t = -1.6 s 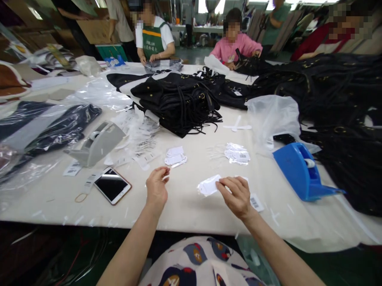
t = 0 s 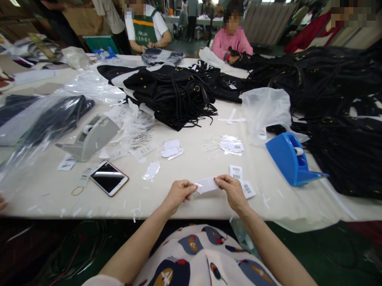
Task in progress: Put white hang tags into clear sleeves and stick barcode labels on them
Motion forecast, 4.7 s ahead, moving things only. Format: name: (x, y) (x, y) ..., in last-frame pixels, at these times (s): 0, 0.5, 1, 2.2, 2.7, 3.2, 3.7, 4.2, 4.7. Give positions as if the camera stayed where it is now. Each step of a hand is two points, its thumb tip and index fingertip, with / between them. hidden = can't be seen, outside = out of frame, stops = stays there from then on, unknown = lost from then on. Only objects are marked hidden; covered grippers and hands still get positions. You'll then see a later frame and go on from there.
short barcode label backing strip: (248, 189) (248, 189) (248, 189) (236, 186) (230, 187) (237, 179) (239, 200) (235, 176) (235, 176)
barcode sticker: hidden hidden hidden hidden hidden hidden (247, 186) (224, 181) (211, 182)
left hand: (199, 187)/(195, 191) (185, 185)/(182, 188) (189, 190)/(198, 189) (239, 188)/(238, 188) (237, 189)/(232, 192) (243, 183)/(242, 185) (244, 185)/(242, 192) (220, 176)/(219, 178) (193, 186)/(199, 184)
right hand: (216, 179)/(217, 183) (211, 181)/(211, 185) (223, 183)/(222, 181) (238, 187)/(234, 181) (237, 187)/(232, 188) (266, 180)/(261, 174) (253, 206)/(249, 176) (235, 184)/(231, 182) (215, 181)/(217, 184)

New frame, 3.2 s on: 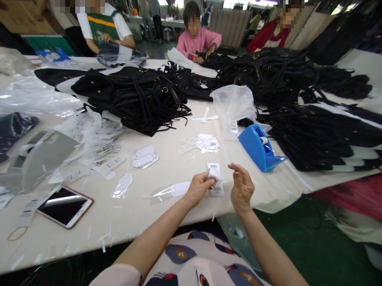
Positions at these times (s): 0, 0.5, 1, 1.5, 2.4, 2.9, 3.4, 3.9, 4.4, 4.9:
white hang tag in clear sleeve: (178, 189) (178, 189) (178, 189) (177, 193) (175, 191) (179, 189) (176, 191) (177, 192) (178, 194) (178, 198)
short barcode label backing strip: (214, 177) (216, 199) (211, 175) stops
barcode sticker: hidden (218, 185) (197, 183) (187, 186) (183, 188) (186, 187) (183, 189) (182, 191) (181, 194) (181, 196)
left hand: (217, 180)/(217, 182) (213, 184)/(214, 192) (192, 179)/(192, 180) (169, 194)/(176, 190) (169, 200)/(178, 193) (169, 200)/(179, 192) (166, 192)/(172, 184) (167, 195)/(167, 190) (174, 198)/(173, 190) (178, 201)/(176, 192)
right hand: (235, 174)/(232, 169) (224, 204)/(220, 174) (207, 185)/(205, 183) (190, 184)/(193, 186) (184, 187)/(187, 190) (187, 186)/(189, 181) (186, 191)/(186, 184) (185, 190)/(187, 185) (183, 191)/(187, 187) (182, 193)/(184, 189)

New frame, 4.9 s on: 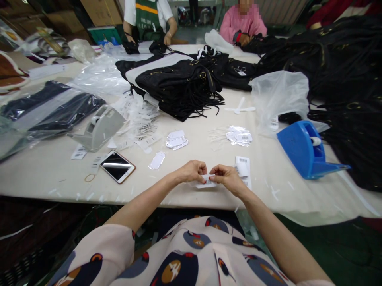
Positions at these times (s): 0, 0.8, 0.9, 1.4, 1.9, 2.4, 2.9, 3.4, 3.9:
white hang tag in clear sleeve: (207, 180) (205, 179) (206, 176) (233, 157) (240, 136) stops
barcode sticker: (209, 180) (225, 166) (227, 165) (237, 157) (244, 137) stops
white hang tag in clear sleeve: hidden hidden hidden (181, 133) (181, 133) (177, 132) (189, 124) (207, 155) (211, 160)
left hand: (205, 183)/(204, 175) (213, 178)/(211, 171) (214, 174)/(213, 170) (215, 156)/(212, 160) (186, 132)/(187, 127) (176, 136)/(175, 132) (195, 133)/(190, 129) (205, 154)/(201, 156) (211, 161)/(208, 164)
right hand: (211, 177)/(213, 174) (210, 178)/(213, 173) (210, 177)/(213, 172) (237, 155)/(238, 155) (256, 141)/(257, 142) (256, 155)/(255, 155) (205, 160)/(205, 156) (214, 165)/(213, 164) (218, 168)/(216, 168)

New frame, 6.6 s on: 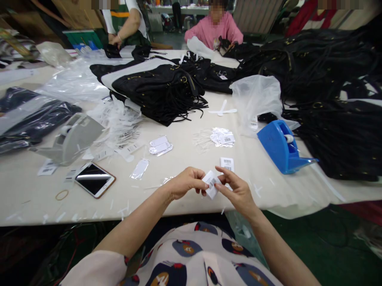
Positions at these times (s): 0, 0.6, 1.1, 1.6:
left hand: (210, 185)/(208, 186) (211, 181)/(212, 180) (210, 182)/(210, 188) (213, 188)/(212, 193)
right hand: (219, 185)/(219, 168) (213, 181)/(212, 172) (213, 181)/(211, 177) (224, 176)/(220, 175)

